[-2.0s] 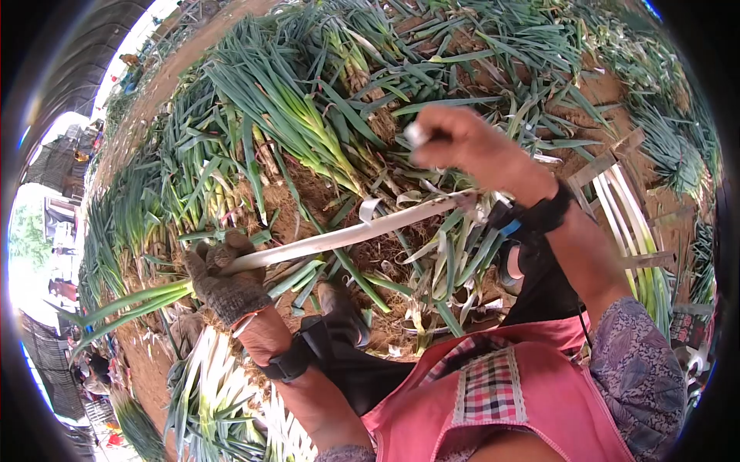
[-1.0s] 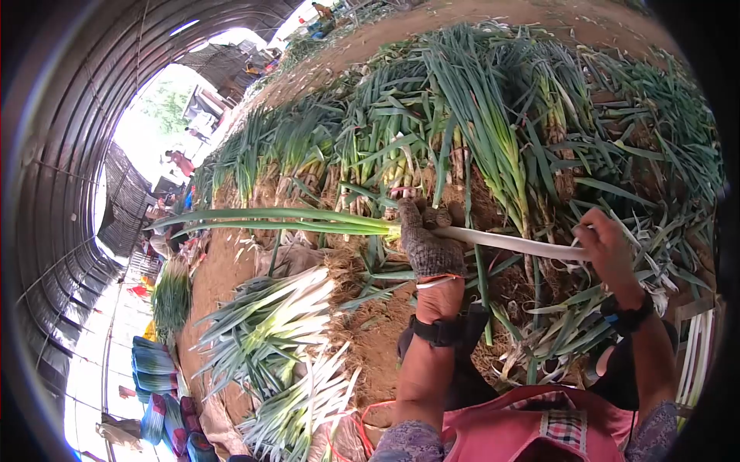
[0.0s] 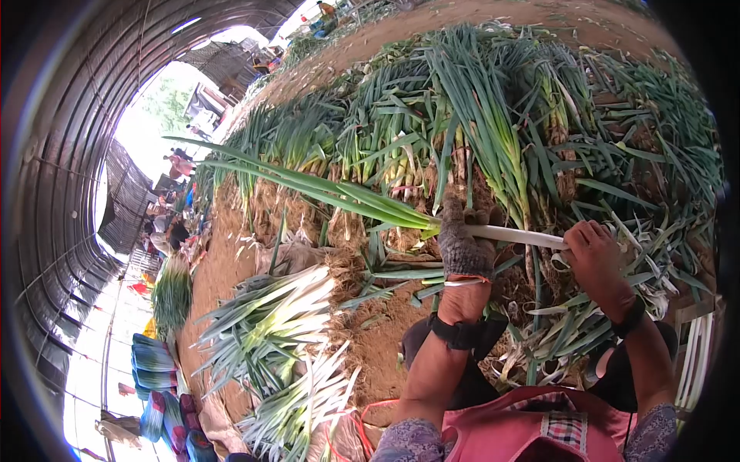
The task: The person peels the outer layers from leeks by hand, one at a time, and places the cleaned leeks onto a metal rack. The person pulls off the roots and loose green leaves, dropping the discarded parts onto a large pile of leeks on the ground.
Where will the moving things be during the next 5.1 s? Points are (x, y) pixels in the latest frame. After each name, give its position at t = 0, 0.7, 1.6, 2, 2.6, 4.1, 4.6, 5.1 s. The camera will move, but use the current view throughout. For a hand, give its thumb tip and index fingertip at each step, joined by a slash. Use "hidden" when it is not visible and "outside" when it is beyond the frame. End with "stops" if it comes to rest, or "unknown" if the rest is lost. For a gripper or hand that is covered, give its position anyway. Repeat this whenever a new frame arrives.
leek with long white stalk and green leaves: (480, 232) (484, 230) (478, 237) (483, 245) (485, 250) (457, 249) (471, 244) (470, 244)
left hand: (445, 197)/(456, 207) (413, 195)/(425, 203) (387, 203)/(405, 205) (399, 210)/(422, 214) (382, 216)/(412, 211) (368, 220)/(391, 229) (370, 209)/(393, 216) (382, 210)/(405, 216)
right hand: (570, 250)/(572, 241) (616, 219)/(624, 216) (575, 258)/(576, 264) (561, 271)/(567, 274) (568, 266)/(573, 266) (587, 245)/(581, 250) (568, 265)/(570, 250) (551, 267)/(558, 263)

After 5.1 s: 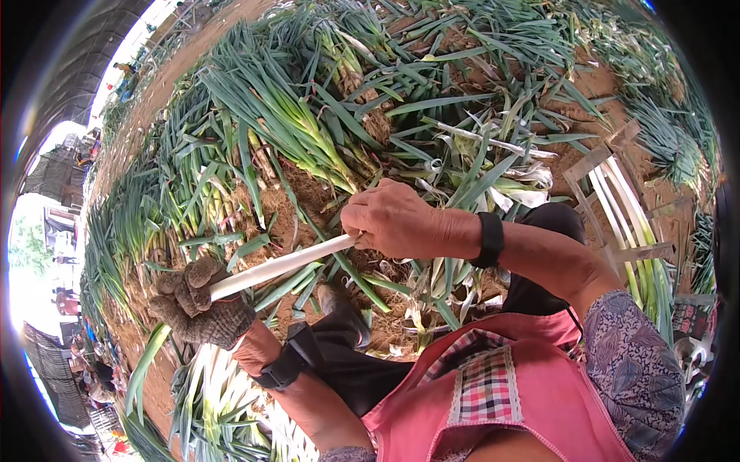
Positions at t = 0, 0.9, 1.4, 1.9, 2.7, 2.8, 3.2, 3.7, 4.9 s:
leek with long white stalk and green leaves: (236, 283) (230, 280) (222, 287) (242, 268) (241, 270) (242, 268) (239, 268) (233, 274) (232, 275)
left hand: (148, 304)/(165, 298) (155, 295)/(171, 288) (157, 293)/(171, 294) (161, 280)/(176, 289) (160, 286)/(171, 282) (160, 287)/(171, 280) (160, 288)/(173, 286) (158, 298)/(173, 296) (159, 300)/(169, 295)
right hand: (357, 238)/(362, 229) (359, 237)/(364, 232) (376, 205)/(387, 197) (408, 195)/(400, 183) (389, 217)/(390, 200) (391, 215)/(393, 199) (436, 149)/(437, 144) (412, 182)/(411, 160) (396, 171)/(395, 161)

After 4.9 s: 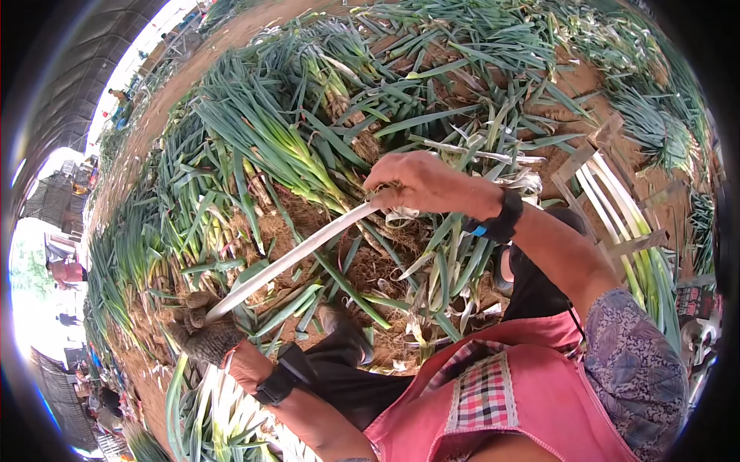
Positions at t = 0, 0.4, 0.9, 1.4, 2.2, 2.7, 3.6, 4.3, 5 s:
leek with long white stalk and green leaves: (234, 298) (232, 300) (221, 309) (218, 317) (225, 313) stops
left hand: (167, 323)/(176, 318) (158, 327)/(171, 324) (164, 345)/(171, 338) (165, 354)/(174, 346) (175, 329)/(186, 326) (178, 320)/(188, 315) stops
right hand: (379, 193)/(377, 184) (384, 172)/(385, 175) (395, 157)/(397, 122) (446, 87)/(442, 93) (364, 207)/(342, 174) (367, 231)/(359, 225) (364, 245)/(363, 237) (363, 248)/(365, 242) (363, 252)/(364, 245)

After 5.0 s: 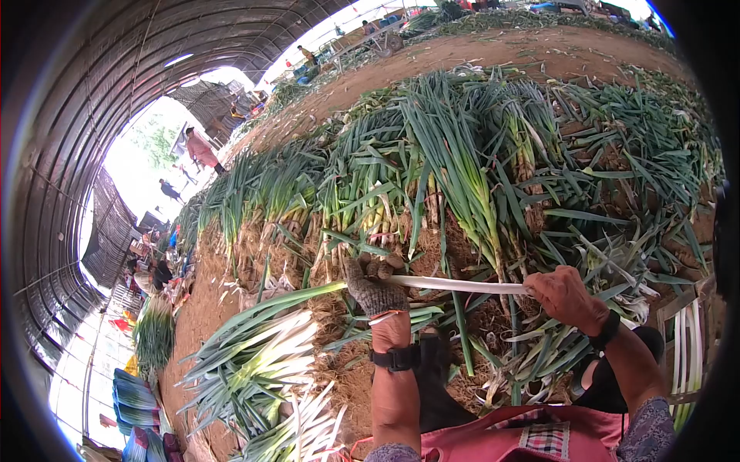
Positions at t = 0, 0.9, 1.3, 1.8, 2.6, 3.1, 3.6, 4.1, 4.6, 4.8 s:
leek with long white stalk and green leaves: (407, 281) (408, 280) (409, 280) (410, 278) (412, 279) (413, 280) (412, 281) (416, 282) (383, 288) (398, 281)
left hand: (344, 260)/(363, 259) (346, 260)/(365, 258) (344, 259)/(364, 260) (349, 254)/(365, 263) (349, 255)/(367, 257) (350, 256)/(367, 257) (348, 257)/(365, 258) (354, 258)/(372, 262) (307, 282)/(323, 279) (336, 268)/(346, 270)
right hand: (531, 290)/(534, 287) (531, 291)/(532, 288) (531, 292)/(532, 288) (531, 287)/(534, 286) (533, 294)/(534, 289) (531, 298)/(531, 293) (529, 299)/(530, 292) (561, 254)/(566, 255) (597, 261)/(599, 245) (577, 278)/(576, 258)

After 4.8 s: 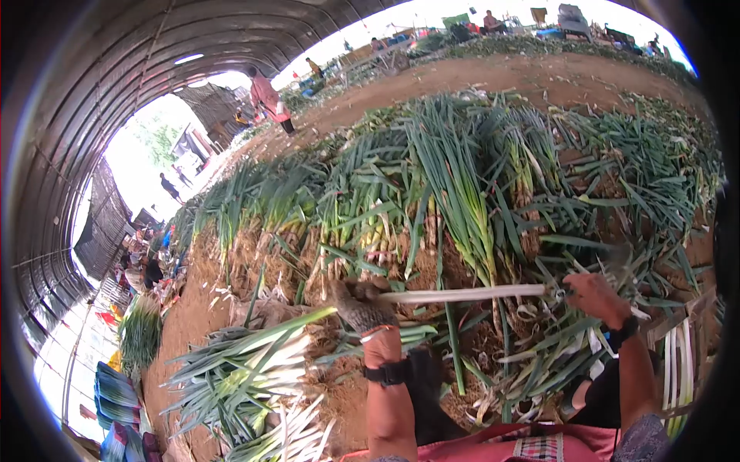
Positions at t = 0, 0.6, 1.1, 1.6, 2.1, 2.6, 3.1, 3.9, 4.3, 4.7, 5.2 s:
leek with long white stalk and green leaves: (401, 298) (419, 295) (422, 298) (420, 297) (423, 296) (431, 292) (443, 290) (446, 289) (449, 289) (453, 288) (482, 279)
left hand: (341, 282)/(350, 285) (353, 267)/(372, 271) (361, 268)/(378, 272) (354, 270)/(373, 273) (354, 272)/(373, 276) (364, 267)/(381, 268) (379, 260)/(395, 264) (381, 262)/(399, 265) (384, 261)/(403, 263) (387, 260)/(407, 263) (420, 254)/(439, 259)
right hand: (571, 301)/(570, 282) (567, 286)/(568, 286) (566, 291)/(569, 289) (565, 295)/(566, 293) (563, 306)/(563, 304) (548, 319)/(549, 317) (529, 347)/(536, 341) (529, 350)/(535, 344) (527, 353)/(535, 344) (532, 350)/(535, 349) (499, 330)/(501, 308)

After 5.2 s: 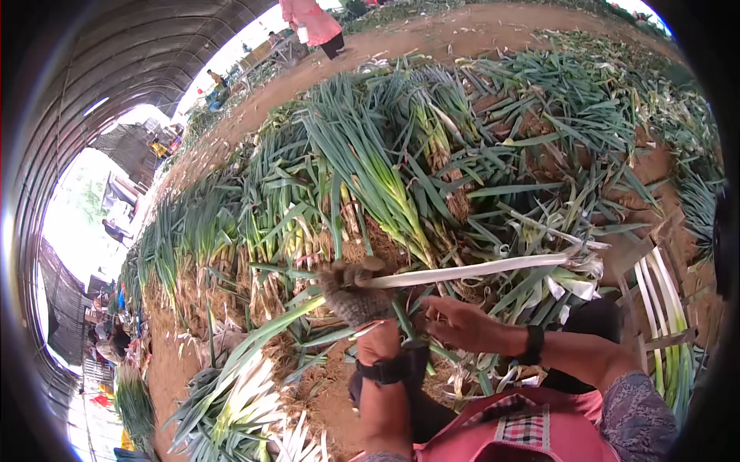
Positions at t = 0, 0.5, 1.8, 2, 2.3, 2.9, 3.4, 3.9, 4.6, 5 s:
leek with long white stalk and green leaves: (393, 281) (468, 237) hidden hidden hidden hidden hidden hidden hidden hidden
left hand: (317, 273)/(336, 273) (440, 222)/(458, 221) (558, 304)/(561, 303) (584, 313)/(582, 309) (624, 340)/(621, 340) (583, 318)/(580, 324) (493, 302)/(492, 300) (484, 294)/(487, 290) (488, 293)/(490, 292) (496, 289)/(497, 287)
right hand: (429, 330)/(427, 303) (470, 244)/(470, 218) unknown

